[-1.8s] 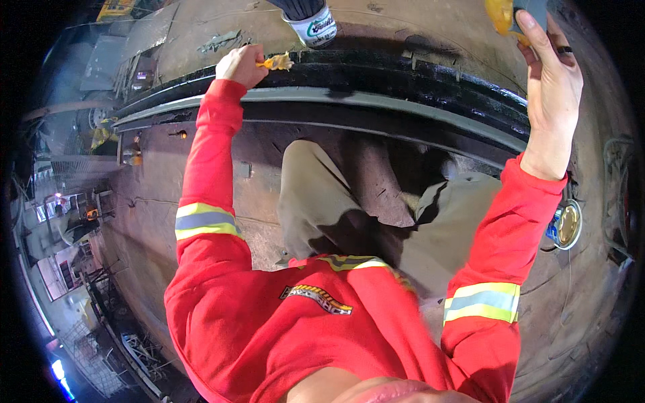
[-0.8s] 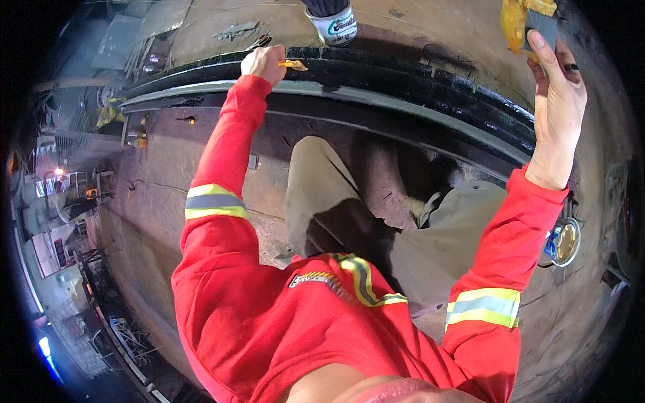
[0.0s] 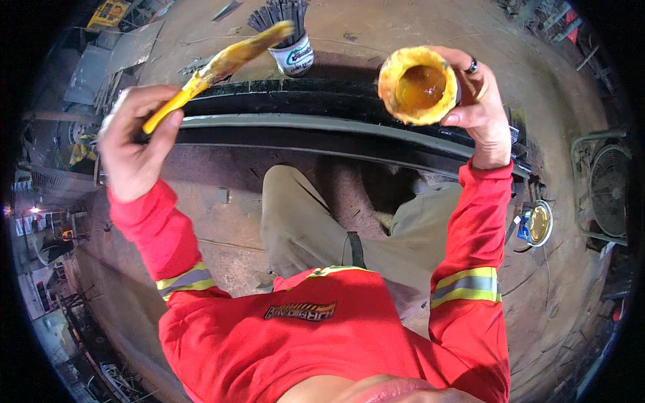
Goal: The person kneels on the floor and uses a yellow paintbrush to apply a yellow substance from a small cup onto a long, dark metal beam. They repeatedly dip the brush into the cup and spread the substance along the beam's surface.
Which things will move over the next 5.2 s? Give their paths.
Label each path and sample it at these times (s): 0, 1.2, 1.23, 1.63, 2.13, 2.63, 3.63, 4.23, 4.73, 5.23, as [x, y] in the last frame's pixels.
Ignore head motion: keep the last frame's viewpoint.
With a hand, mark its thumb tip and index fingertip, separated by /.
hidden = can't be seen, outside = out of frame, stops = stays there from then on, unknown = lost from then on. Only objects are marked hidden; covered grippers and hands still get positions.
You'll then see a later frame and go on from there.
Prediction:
yellow paintbrush: [214, 73] [338, 104] [337, 104] [324, 100] [298, 60] [202, 30] [257, 96] [293, 116] [249, 111] [259, 103]
small yellow-coated cup with gray holder: [419, 86] [382, 114] [381, 116] [384, 109] [384, 90] [379, 62] [423, 36] [415, 33] [423, 33] [416, 28]
left hand: [182, 110]/[178, 98] [323, 109]/[330, 98] [323, 110]/[329, 98] [299, 117]/[301, 98] [254, 96]/[253, 91] [182, 70]/[197, 60] [249, 99]/[241, 105] [291, 126]/[283, 126] [249, 122]/[243, 122] [258, 111]/[249, 111]
right hand: [439, 124]/[424, 52] [412, 134]/[380, 81] [412, 136]/[379, 82] [416, 132]/[383, 78] [412, 109]/[388, 64] [395, 71]/[393, 48] [438, 45]/[437, 34] [430, 42]/[430, 31] [437, 43]/[437, 32] [429, 40]/[429, 28]

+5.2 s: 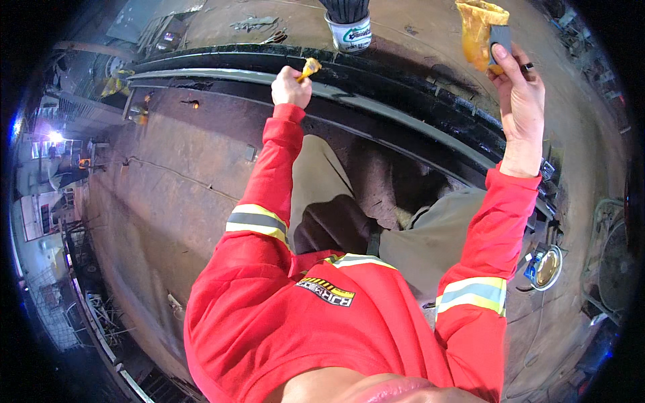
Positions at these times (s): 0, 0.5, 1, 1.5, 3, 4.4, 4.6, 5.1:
yellow paintbrush: [307, 70] [331, 78] [315, 64] [404, 107] [303, 82] [439, 95] [431, 95] [419, 131]
small yellow-coated cup with gray holder: [484, 35] [487, 40] [490, 45] [498, 57] [513, 44] [534, 156] [511, 153] [495, 185]
long dark metal beam: [351, 95] [351, 95] [351, 95] [351, 95] [351, 95] [351, 95] [382, 113] [385, 109]
left hand: [305, 77]/[296, 75] [328, 85]/[322, 81] [308, 74]/[300, 73] [395, 116]/[389, 111] [299, 91]/[288, 92] [427, 113]/[411, 117] [418, 113]/[403, 118] [409, 141]/[396, 145]
right hand: [495, 50]/[496, 39] [504, 48]/[502, 40] [508, 50]/[504, 41] [513, 44]/[512, 40] [527, 59]/[526, 54] [541, 174]/[539, 157] [517, 173]/[516, 149] [501, 197]/[493, 173]

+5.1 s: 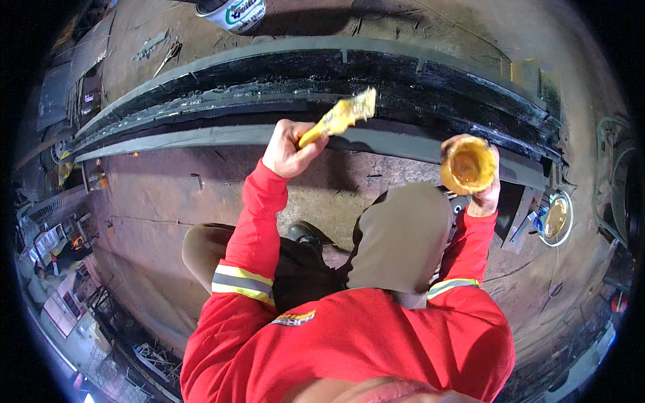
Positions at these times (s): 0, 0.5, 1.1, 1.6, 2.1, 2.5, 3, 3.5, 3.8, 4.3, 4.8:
yellow paintbrush: [336, 119] [338, 151] [337, 179] [350, 168] [338, 135] [330, 217] [292, 187] [262, 163] [215, 188] [236, 188] [251, 188]
small yellow-coated cup with gray holder: [469, 165] [467, 185] [469, 196] [467, 181] [452, 163] [442, 187] [420, 198] [356, 162] [364, 168] [358, 171] [315, 185]
long dark metal beam: [292, 96] [292, 96] [297, 101] [295, 97] [257, 98] stops
left hand: [324, 141]/[310, 151] [322, 162]/[304, 159] [322, 175]/[303, 166] [324, 173]/[311, 161] [326, 154]/[318, 154] [235, 222]/[223, 201] [323, 276]/[330, 273] [250, 164]/[234, 147] [182, 183]/[161, 169] [250, 239]/[252, 240] [231, 185]/[223, 172]
right hand: [479, 187]/[463, 143] [482, 181]/[468, 160] [479, 181]/[466, 168] [483, 174]/[463, 158] [457, 186]/[460, 147] [449, 232]/[451, 155] [394, 233]/[407, 162] [372, 204]/[378, 128] [375, 208]/[374, 127] [355, 210]/[341, 127] [339, 221]/[323, 141]

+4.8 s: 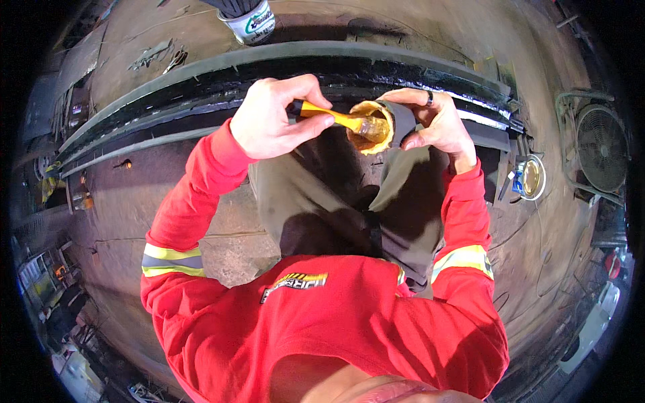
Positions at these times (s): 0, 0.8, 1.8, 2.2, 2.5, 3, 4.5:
yellow paintbrush: [345, 120] [248, 56] [225, 83] [280, 85] [239, 83] [308, 79] [337, 56]
small yellow-coated cup with gray holder: [381, 126] [405, 58] [435, 28] [432, 28] [431, 27] [434, 36] [368, 57]
left hand: [326, 118]/[319, 109] [212, 62]/[208, 57] [224, 68]/[207, 60] [268, 74]/[252, 68] [236, 67]/[230, 61] [303, 68]/[285, 57] [314, 64]/[302, 62]
right hand: [401, 149]/[385, 97] [417, 82]/[416, 46] [449, 47]/[443, 33] [456, 39]/[437, 24] [459, 41]/[432, 26] [418, 61]/[432, 23] [368, 76]/[380, 31]

